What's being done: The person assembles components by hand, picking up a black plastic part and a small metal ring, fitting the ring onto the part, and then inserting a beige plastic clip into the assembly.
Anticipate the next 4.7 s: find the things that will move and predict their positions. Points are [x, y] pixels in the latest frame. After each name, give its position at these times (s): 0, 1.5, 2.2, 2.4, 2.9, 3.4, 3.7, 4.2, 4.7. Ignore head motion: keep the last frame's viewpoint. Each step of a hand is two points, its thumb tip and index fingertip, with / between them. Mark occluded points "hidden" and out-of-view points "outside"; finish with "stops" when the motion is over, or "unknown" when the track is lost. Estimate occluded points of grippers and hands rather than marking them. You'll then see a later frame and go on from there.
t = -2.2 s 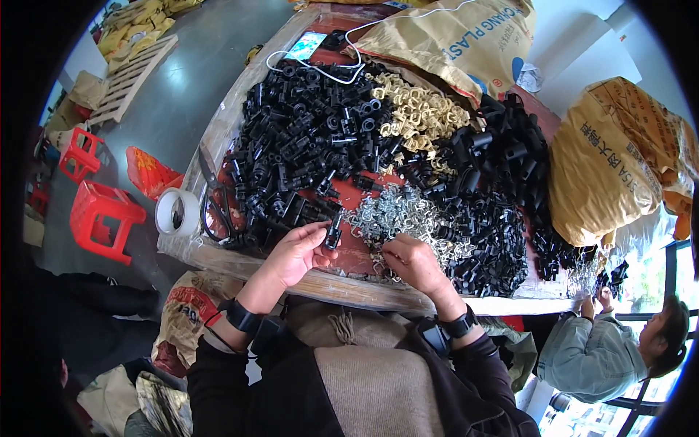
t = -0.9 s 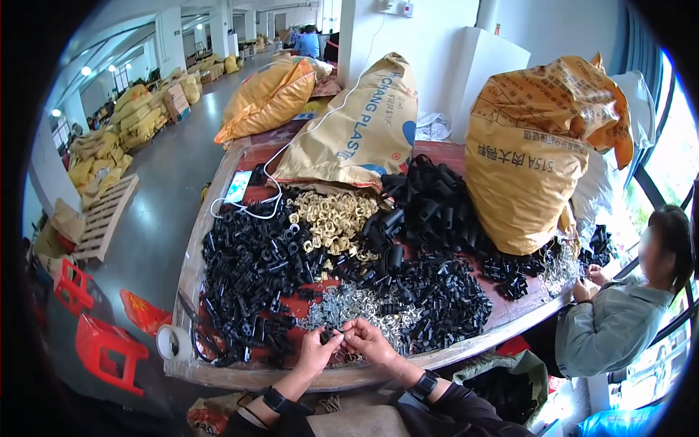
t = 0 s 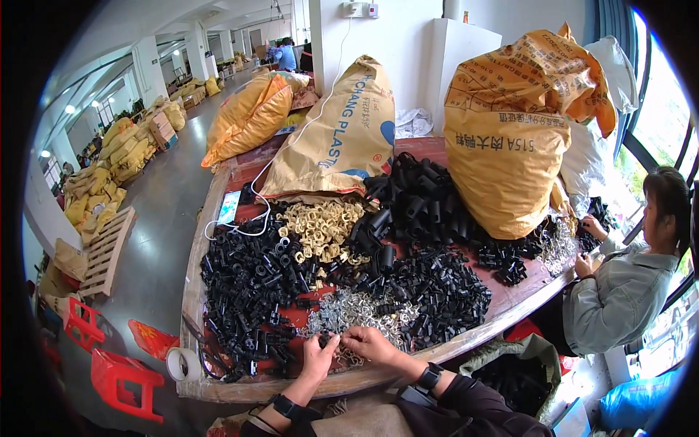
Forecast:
black plastic tubular core: [324, 341] [324, 339] [348, 350] [351, 347] [350, 348] [348, 349] [345, 344] stops
left hand: [337, 336]/[335, 336] [336, 335]/[336, 335] [342, 346]/[353, 340] [346, 352]/[357, 347] [342, 351]/[350, 347] [339, 344]/[344, 342] stops
right hand: [345, 343]/[345, 339] [359, 337]/[361, 336] [358, 354]/[353, 347] [358, 358]/[355, 352] [354, 357]/[355, 350] [406, 310]/[409, 310] [414, 309]/[417, 308] [396, 323]/[398, 318] [394, 321]/[392, 320]

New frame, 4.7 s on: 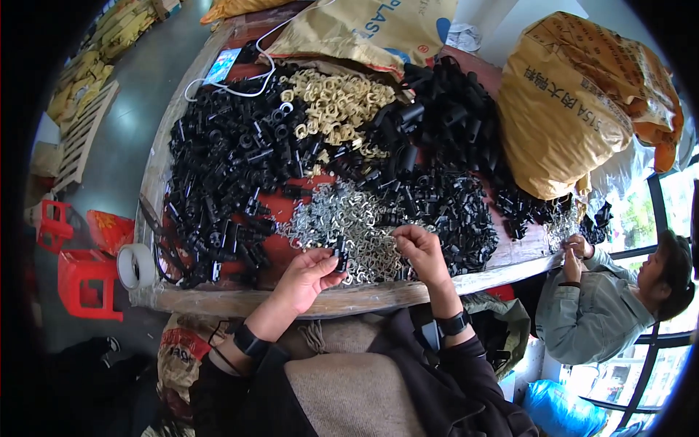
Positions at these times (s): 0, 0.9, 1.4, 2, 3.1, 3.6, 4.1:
black plastic tubular core: [340, 255] [347, 251] [352, 249] [346, 253] [356, 263] [354, 260] [326, 251]
small silver metal ring: [394, 237] [380, 242] [366, 257] hidden hidden hidden hidden
right hand: [397, 241]/[395, 239] [382, 243]/[380, 250] [374, 251]/[372, 262] [367, 264]/[372, 262] [364, 273]/[366, 272] [355, 273]/[363, 271] [361, 150]/[362, 143]

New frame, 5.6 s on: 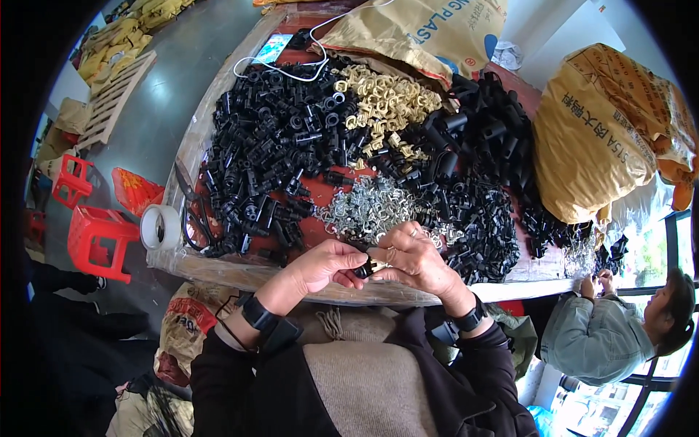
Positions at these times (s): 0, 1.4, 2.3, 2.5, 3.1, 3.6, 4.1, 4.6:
black plastic tubular core: [364, 268] [388, 279] [384, 246] [386, 247] [380, 237] [387, 248] [387, 250] [375, 222]
beige plastic clip: [377, 263] [379, 281] [381, 255] [383, 253] [378, 246] hidden hidden hidden
small black plastic button: hidden hidden [462, 233] [445, 233] [408, 232] [389, 255] hidden hidden
left hand: [362, 256]/[369, 263] [374, 272]/[378, 279] [376, 252]/[381, 250] [379, 251]/[382, 249] [373, 246]/[375, 242] [378, 254]/[382, 250] [381, 255]/[388, 251] [370, 226]/[375, 226]
right hand: [380, 278]/[373, 253] [382, 292]/[375, 271] [461, 238]/[464, 246] [441, 240]/[449, 249] [406, 238]/[415, 239] [397, 256]/[395, 248] [389, 258]/[392, 249] [504, 171]/[515, 167]

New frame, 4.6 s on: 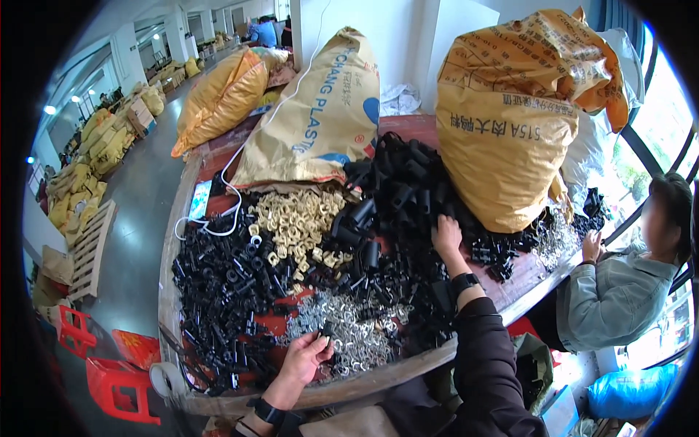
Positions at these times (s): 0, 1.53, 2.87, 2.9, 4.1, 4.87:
black plastic tubular core: [325, 333] [335, 356] hidden hidden hidden hidden
left hand: [322, 339]/[327, 337] [335, 355]/[340, 345] [357, 377]/[353, 344] [358, 377]/[353, 345] [272, 345]/[269, 339] [248, 354]/[250, 343]
right hand: [432, 222]/[440, 212] [346, 368]/[348, 347] [373, 368]/[337, 350] [373, 369]/[338, 350] [481, 356]/[484, 352] [300, 331]/[301, 330]

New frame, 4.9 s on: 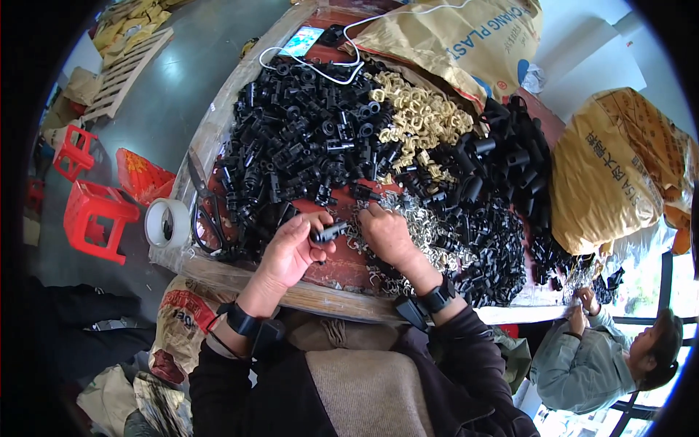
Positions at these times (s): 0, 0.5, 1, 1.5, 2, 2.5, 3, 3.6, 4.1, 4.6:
black plastic tubular core: [330, 233] [344, 238] [363, 241] [356, 228] [386, 249] [390, 264] [386, 258] [383, 260] [392, 253] [403, 255]
left hand: [311, 227]/[319, 214] [361, 254]/[362, 239] [380, 245]/[375, 242] [370, 226]/[371, 224] [374, 248]/[384, 248] [384, 267]/[395, 267] [374, 258]/[383, 258] [371, 259]/[377, 258] [381, 251]/[387, 254] [392, 254]/[398, 253]
right hand: [365, 224]/[367, 224] [384, 233]/[382, 241] [389, 243]/[384, 252] [391, 250]/[392, 243] [394, 269]/[396, 264] [391, 280]/[395, 279] [419, 260]/[424, 256] [417, 258]/[421, 256] [427, 250]/[424, 252] [418, 258]/[418, 263]

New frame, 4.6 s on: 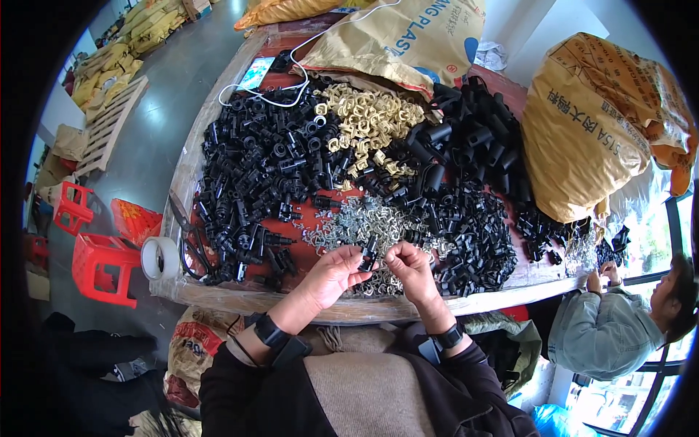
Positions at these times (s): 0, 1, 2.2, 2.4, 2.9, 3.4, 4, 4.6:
black plastic tubular core: [368, 255] [369, 258] [371, 263] [372, 267] [369, 272] [348, 258] [361, 251] [360, 248]
beige plastic clip: hidden hidden hidden hidden hidden [386, 164] [374, 258] [373, 252]
left hand: [356, 255]/[363, 254] [356, 260]/[363, 257] [358, 266]/[366, 262] [359, 269]/[367, 266] [361, 280]/[368, 279] [338, 259]/[342, 257] [352, 261]/[357, 254] [351, 258]/[353, 249]
right hand: [387, 255]/[389, 261] [382, 261]/[382, 267] [380, 269]/[385, 270] [376, 274]/[383, 275] [371, 285]/[377, 283] [398, 170]/[400, 165] [378, 260]/[378, 258] [375, 256]/[376, 255]

